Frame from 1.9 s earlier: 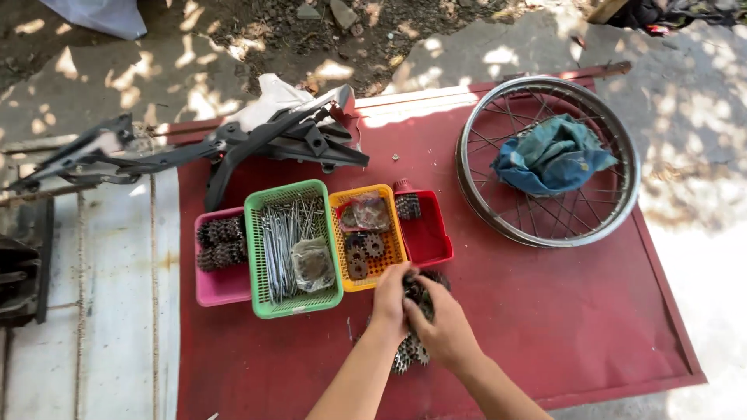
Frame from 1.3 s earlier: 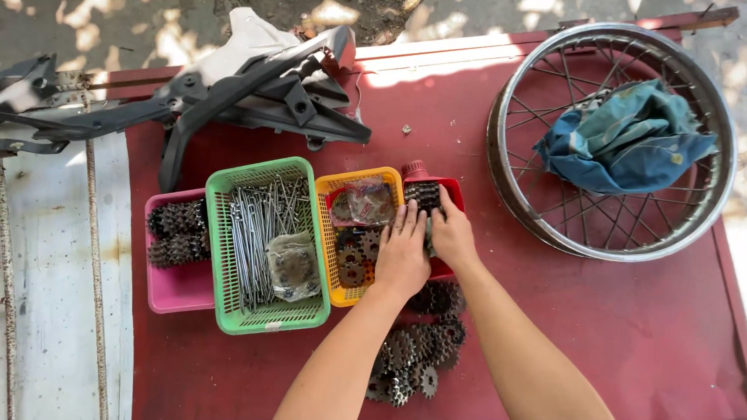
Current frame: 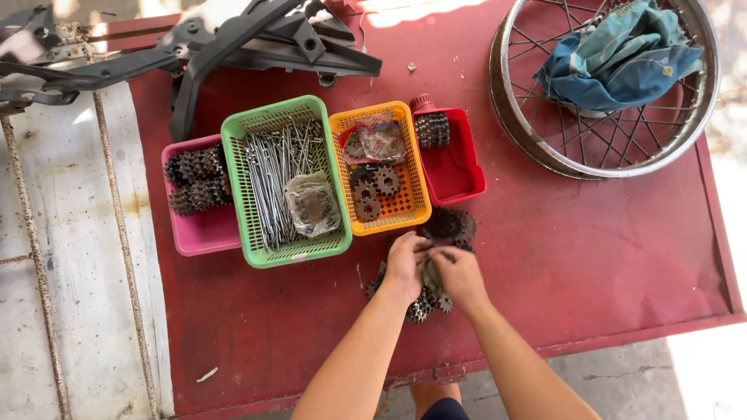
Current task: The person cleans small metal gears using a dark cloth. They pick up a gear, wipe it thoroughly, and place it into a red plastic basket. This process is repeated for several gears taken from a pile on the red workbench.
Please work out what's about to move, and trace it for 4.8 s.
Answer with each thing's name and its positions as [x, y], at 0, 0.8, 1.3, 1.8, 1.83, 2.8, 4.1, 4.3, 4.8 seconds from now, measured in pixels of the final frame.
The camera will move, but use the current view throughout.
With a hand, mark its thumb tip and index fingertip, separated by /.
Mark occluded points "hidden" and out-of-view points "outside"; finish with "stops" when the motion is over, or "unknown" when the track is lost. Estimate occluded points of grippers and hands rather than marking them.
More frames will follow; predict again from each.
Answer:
dark olive cloth: [433, 275] [420, 238] [439, 322] [358, 414] outside outside outside outside outside
small metal gear: hidden [408, 243] [387, 306] [353, 374] [348, 373] outside outside outside outside
left hand: [425, 240]/[414, 232] [416, 228]/[404, 233] [375, 275]/[392, 272] [332, 358]/[359, 344] [331, 356]/[357, 340] outside/[454, 386] outside outside outside
right hand: [430, 258]/[424, 253] [411, 238]/[419, 241] [430, 311]/[440, 300] outside/[339, 405] outside/[338, 406] outside outside outside/[530, 398] outside

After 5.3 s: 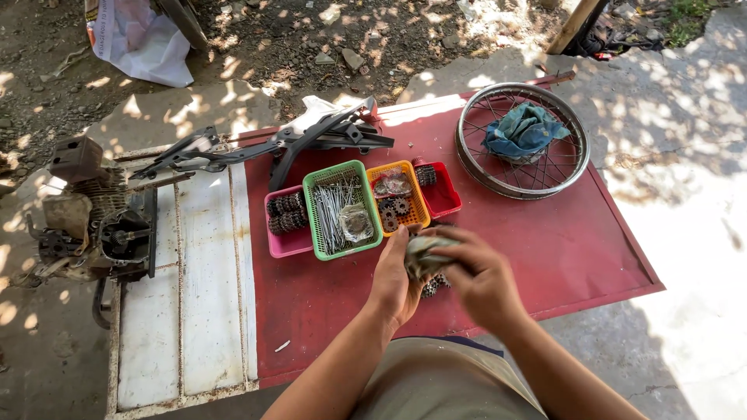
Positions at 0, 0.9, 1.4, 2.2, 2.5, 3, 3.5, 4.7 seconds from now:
dark olive cloth: [427, 253] [439, 255] [413, 268] [428, 262] [428, 244] [467, 243] [459, 245] [478, 253]
small metal gear: [417, 259] [425, 270] [406, 254] [423, 269] [416, 256] [435, 262] [444, 251] [451, 250]
left hand: [399, 232]/[417, 229] [410, 237]/[424, 236] [386, 232]/[407, 226] [406, 242]/[428, 234] [388, 228]/[416, 222] [407, 235]/[445, 234] [435, 260]/[442, 232] [417, 222]/[445, 219]
right hand: [444, 269]/[429, 252] [419, 261]/[421, 238] [421, 290]/[407, 263] [424, 258]/[416, 239] [428, 250]/[419, 231] [461, 250]/[456, 229] [453, 252]/[446, 232] [498, 273]/[479, 257]

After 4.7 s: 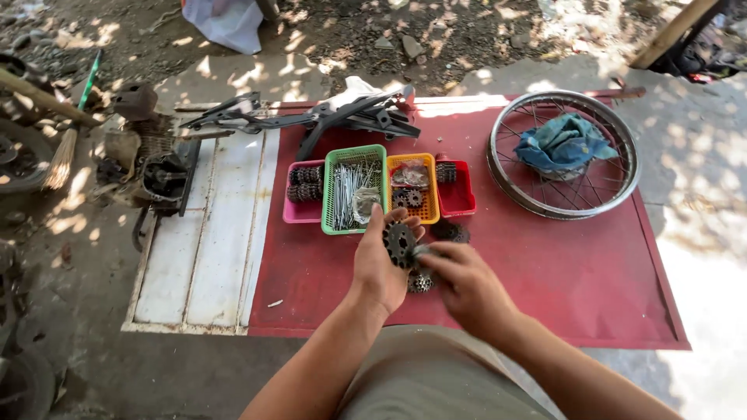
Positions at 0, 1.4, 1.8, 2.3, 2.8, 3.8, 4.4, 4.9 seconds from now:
dark olive cloth: [423, 252] [340, 275] [346, 283] [343, 283] [358, 264] [386, 263] [434, 250] [426, 272]
small metal gear: [399, 244] [341, 263] [345, 285] [340, 284] [350, 269] [368, 254] [417, 259] [419, 266]
left hand: [371, 209]/[401, 213] [330, 245]/[356, 245] [340, 259]/[362, 264] [336, 257]/[355, 258] [339, 241]/[364, 247] [358, 213]/[377, 232] [412, 229]/[432, 231] [404, 232]/[432, 232]
right hand: [438, 277]/[421, 257] [336, 289]/[330, 267] [344, 289]/[339, 269] [338, 287]/[329, 271] [358, 271]/[357, 254] [381, 264]/[380, 245] [437, 263]/[431, 245] [424, 290]/[416, 270]

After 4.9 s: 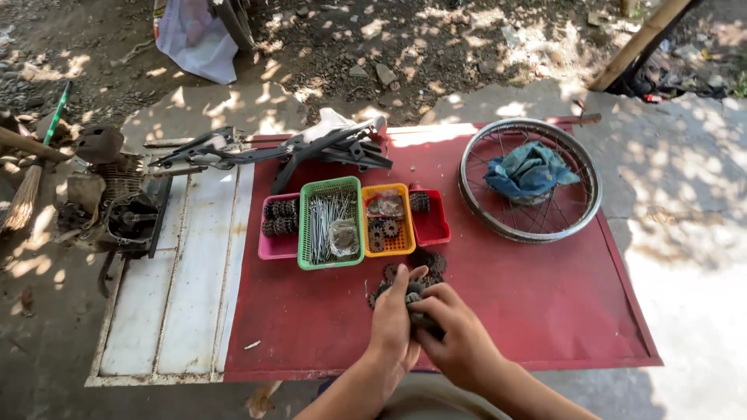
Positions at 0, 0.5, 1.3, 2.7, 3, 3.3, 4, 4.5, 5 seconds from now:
dark olive cloth: [421, 313] [386, 320] [393, 309] [381, 316] [383, 315] [370, 321] [384, 307] [360, 326] [370, 327]
small metal gear: [414, 306] [376, 317] [371, 316] [371, 324] [373, 325] [376, 325] [374, 323] [372, 326] [370, 329]
left hand: [399, 271]/[428, 270] [362, 272]/[382, 290] [375, 278]/[395, 284] [372, 282]/[394, 291] [374, 286]/[397, 294] [374, 281]/[402, 292] [354, 271]/[395, 286] [355, 270]/[398, 291] [357, 272]/[400, 290]
right hand: [419, 332]/[412, 311] [381, 328]/[377, 308] [394, 321]/[390, 304] [381, 329]/[375, 316] [384, 332]/[379, 317] [376, 343]/[363, 316] [388, 319]/[378, 299] [362, 340]/[349, 326] [372, 351]/[362, 336]

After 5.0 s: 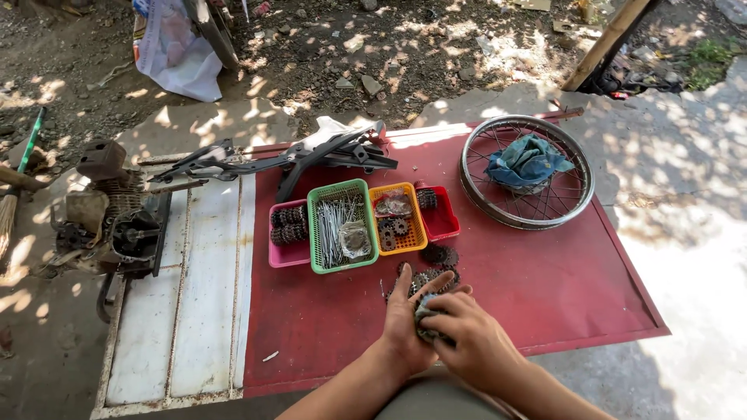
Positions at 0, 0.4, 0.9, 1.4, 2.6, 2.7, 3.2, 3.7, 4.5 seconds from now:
dark olive cloth: [428, 317] [436, 308] [432, 295] [420, 309] [450, 321] [433, 325] [499, 296] [509, 299] [464, 294]
small metal gear: [425, 321] [423, 311] [424, 308] [420, 299] [436, 329] [431, 318] [482, 316] [490, 294] [448, 296]
left hand: [402, 266]/[447, 277] [392, 265]/[434, 272] [399, 263]/[433, 272] [403, 259]/[438, 266] [437, 288]/[463, 301] [434, 275]/[459, 290] [486, 283]/[497, 279] [479, 275]/[485, 272] [431, 279]/[462, 280]
right hand: [435, 341]/[423, 328] [445, 324]/[432, 313] [436, 304]/[424, 292] [427, 330]/[411, 322] [453, 334]/[442, 313] [434, 346]/[421, 326] [503, 309]/[491, 293] [509, 300]/[497, 285] [464, 308]/[454, 301]

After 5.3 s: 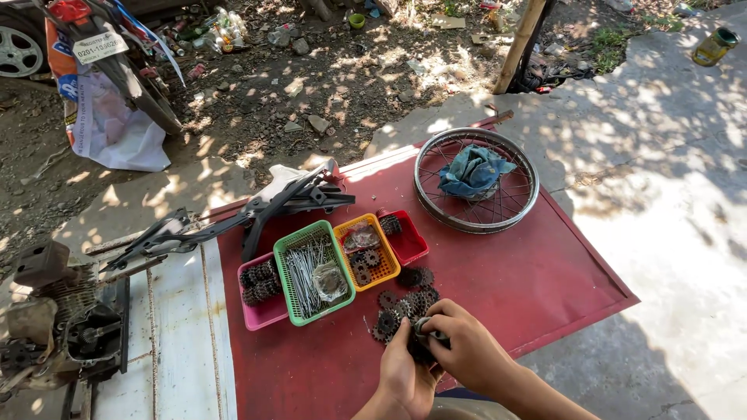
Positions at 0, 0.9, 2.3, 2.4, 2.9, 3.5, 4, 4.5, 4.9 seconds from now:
dark olive cloth: [430, 334] [369, 333] [378, 344] [378, 344] [382, 346] [383, 338] [390, 344] [396, 326] [399, 332]
small metal gear: [420, 344] [367, 334] [374, 356] [374, 356] [375, 348] [379, 349] [383, 346] [393, 348] [395, 351]
left hand: [401, 323]/[432, 322] [349, 321]/[370, 306] [354, 337]/[377, 322] [355, 338]/[378, 321] [353, 330]/[379, 310] [363, 329]/[387, 312] [364, 334]/[386, 315] [375, 331]/[401, 319] [375, 330]/[399, 317]
right hand: [432, 342]/[424, 337] [374, 360]/[362, 344] [384, 360]/[371, 345] [384, 361]/[371, 345] [392, 371]/[378, 358] [392, 363]/[381, 348] [403, 369]/[391, 357] [403, 339]/[393, 328] [410, 350]/[400, 334]

